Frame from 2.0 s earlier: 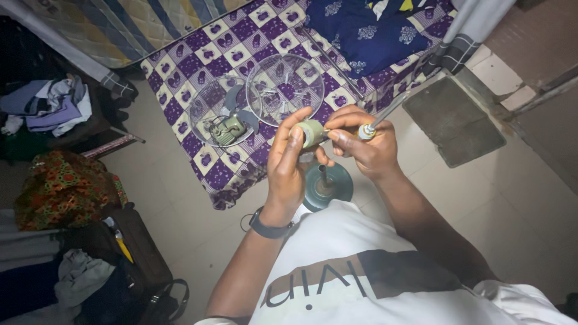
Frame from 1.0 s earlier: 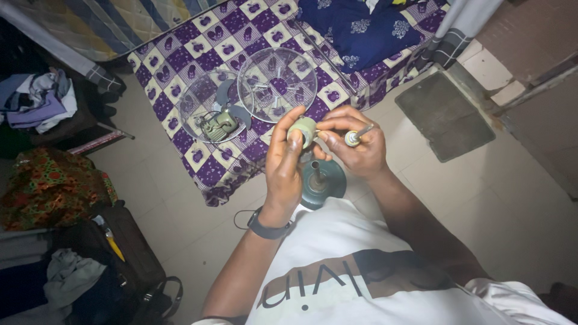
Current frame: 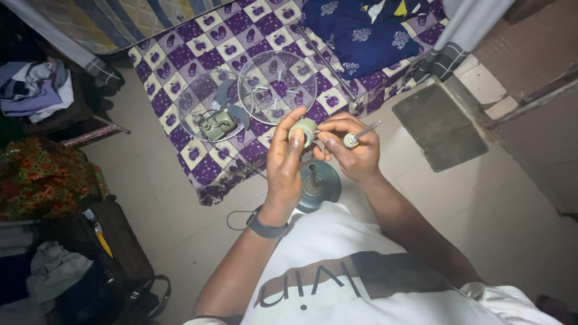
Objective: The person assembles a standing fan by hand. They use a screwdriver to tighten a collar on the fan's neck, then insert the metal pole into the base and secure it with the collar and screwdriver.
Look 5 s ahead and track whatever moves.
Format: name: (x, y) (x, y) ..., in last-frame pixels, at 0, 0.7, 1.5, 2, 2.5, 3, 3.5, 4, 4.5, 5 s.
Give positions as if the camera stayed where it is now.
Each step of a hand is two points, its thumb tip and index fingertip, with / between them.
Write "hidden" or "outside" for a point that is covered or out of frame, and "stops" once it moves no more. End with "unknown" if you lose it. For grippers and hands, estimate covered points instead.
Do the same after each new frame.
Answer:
pale green plastic collar: (304, 131) (304, 134) (254, 138) (253, 139) (251, 140) (256, 141) (256, 141) (259, 142) (246, 140) (242, 141)
yellow and white screwdriver: (352, 140) (348, 142) (329, 138) (327, 128) (330, 130) (327, 137) (325, 135) (318, 144) (309, 141) (307, 136)
left hand: (295, 133)/(304, 112) (295, 133)/(305, 112) (241, 130)/(250, 119) (235, 133)/(256, 125) (235, 134)/(249, 122) (238, 134)/(256, 124) (241, 134)/(255, 122) (243, 134)/(260, 126) (232, 132)/(247, 122) (228, 132)/(241, 121)
right hand: (326, 138)/(323, 131) (321, 139)/(321, 134) (337, 154)/(334, 130) (341, 142)/(338, 129) (355, 135)/(355, 123) (359, 136)/(362, 127) (357, 134)/(361, 124) (348, 151)/(354, 146) (335, 153)/(334, 141) (335, 144)/(336, 127)

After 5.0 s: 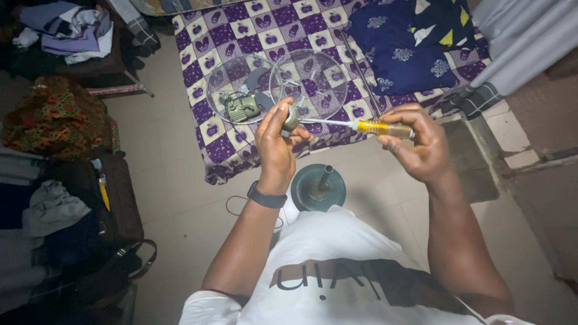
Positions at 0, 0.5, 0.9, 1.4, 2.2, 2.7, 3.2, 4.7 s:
pale green plastic collar: (290, 118) (290, 118) (289, 117) (285, 116) (290, 118) (278, 117) (274, 114) (285, 109)
yellow and white screwdriver: (359, 125) (357, 121) (356, 120) (351, 119) (356, 120) (344, 121) (340, 127) (341, 139)
left hand: (281, 107)/(293, 100) (278, 107)/(291, 99) (278, 106)/(290, 99) (275, 105)/(285, 99) (280, 106)/(289, 98) (267, 105)/(279, 98) (262, 102)/(275, 97) (295, 123)/(284, 87)
right hand: (385, 137)/(389, 121) (386, 122)/(388, 113) (381, 121)/(386, 106) (376, 128)/(379, 110) (380, 119)/(390, 108) (366, 133)/(373, 115) (358, 141)/(364, 121) (353, 144)/(340, 146)

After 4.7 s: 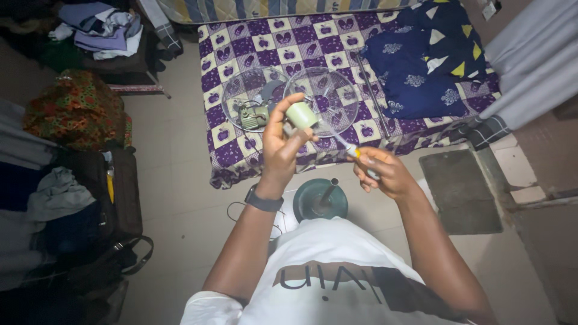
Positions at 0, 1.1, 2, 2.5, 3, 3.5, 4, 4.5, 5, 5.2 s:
pale green plastic collar: (301, 116) (311, 141) (213, 186) (150, 168) (89, 155) (77, 153) (95, 129) (119, 69) (122, 76) (102, 73)
yellow and white screwdriver: (352, 151) (343, 131) (242, 166) (187, 156) (134, 143) (117, 143) (123, 117) (152, 70) (147, 77) (125, 80)
left hand: (309, 129)/(302, 95) (320, 152)/(309, 123) (218, 194)/(193, 172) (143, 176)/(121, 151) (81, 161)/(60, 135) (71, 164)/(46, 135) (96, 143)/(87, 111) (115, 73)/(117, 68) (126, 87)/(126, 78) (96, 82)/(107, 74)
right hand: (363, 156)/(350, 158) (330, 144)/(312, 136) (239, 184)/(226, 185) (172, 170)/(165, 162) (121, 156)/(119, 155) (103, 155)/(100, 149) (104, 129)/(107, 118) (137, 78)/(136, 69) (135, 82)/(139, 84) (111, 82)/(118, 82)

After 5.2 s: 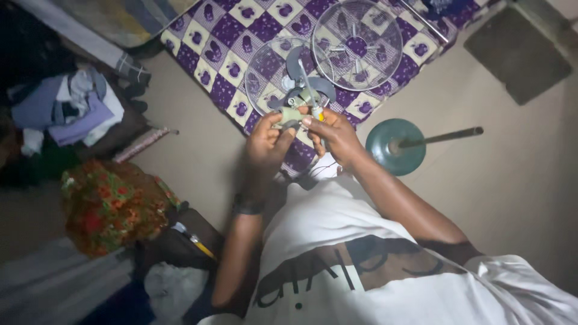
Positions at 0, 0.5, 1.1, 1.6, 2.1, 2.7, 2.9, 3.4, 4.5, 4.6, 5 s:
pale green plastic collar: (289, 118) (289, 126) (312, 90) (324, 79) (342, 57) stops
yellow and white screwdriver: (317, 110) (302, 124) (321, 86) (332, 76) (341, 76) (429, 152) (503, 195) outside outside (570, 77) (523, 52)
round teal fan base with tube: (396, 146) (396, 146) (396, 146) (396, 146) (396, 146) (396, 146) (396, 146) (396, 146) (396, 146) (435, 126) (430, 107)
left hand: (292, 133)/(287, 116) (295, 139)/(288, 123) (312, 94)/(306, 85) (320, 88)/(315, 81) (322, 86)/(316, 75) (329, 202)/(332, 194) (360, 219)/(359, 205) (464, 199)/(456, 191) (554, 108)/(538, 105) (576, 89)/(555, 85) (577, 68)/(558, 67)
right hand: (308, 124)/(301, 118) (296, 128)/(293, 131) (314, 89)/(316, 89) (325, 74)/(326, 78) (335, 75)/(335, 84) (415, 158)/(414, 165) (487, 194)/(479, 198) outside (572, 100)/(568, 100) (560, 79)/(554, 78) (525, 61)/(516, 63)

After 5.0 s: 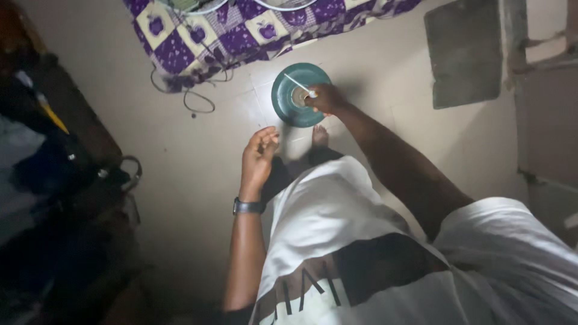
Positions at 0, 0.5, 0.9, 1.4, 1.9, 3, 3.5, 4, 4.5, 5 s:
yellow and white screwdriver: (311, 93) (301, 90) (297, 82) (294, 79) (353, 109) (365, 162) (447, 142) (461, 90) (427, 39) outside
round teal fan base with tube: (302, 95) (307, 110) (305, 104) (303, 100) stops
left hand: (276, 142)/(273, 132) (271, 154)/(267, 144) (266, 169)/(262, 161) (267, 174)/(262, 164) (298, 163)/(293, 154) (294, 233)/(280, 203) (363, 181)/(352, 155) (415, 123)/(403, 102) (418, 36)/(404, 14) outside
right hand: (304, 103)/(305, 100) (298, 99)/(300, 90) (294, 90)/(298, 82) (286, 85)/(293, 75) (345, 116)/(345, 117) (356, 188)/(352, 176) (466, 153)/(453, 152) (492, 86)/(483, 91) (472, 14)/(460, 16) outside

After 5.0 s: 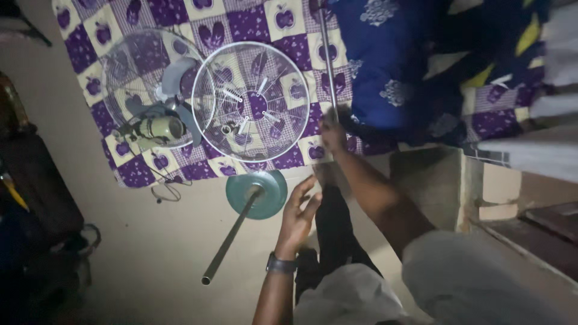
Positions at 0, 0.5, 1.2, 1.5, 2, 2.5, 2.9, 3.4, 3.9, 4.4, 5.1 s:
yellow and white screwdriver: (323, 159) (311, 89) stops
long silver metal pole: (329, 65) (329, 65) (329, 65) (329, 65) (329, 65) (329, 65) (329, 65) (329, 65) (329, 65) (342, 88) (270, 122)
left hand: (319, 196)/(313, 179) (319, 202)/(313, 186) outside outside outside outside outside outside (362, 196)/(343, 163) (331, 163)/(320, 149) (287, 305)/(279, 287)
right hand: (319, 123)/(320, 117) (315, 129)/(314, 126) outside/(261, 324) outside outside outside outside outside (341, 142)/(337, 137) (340, 99)/(345, 101) (313, 202)/(324, 201)

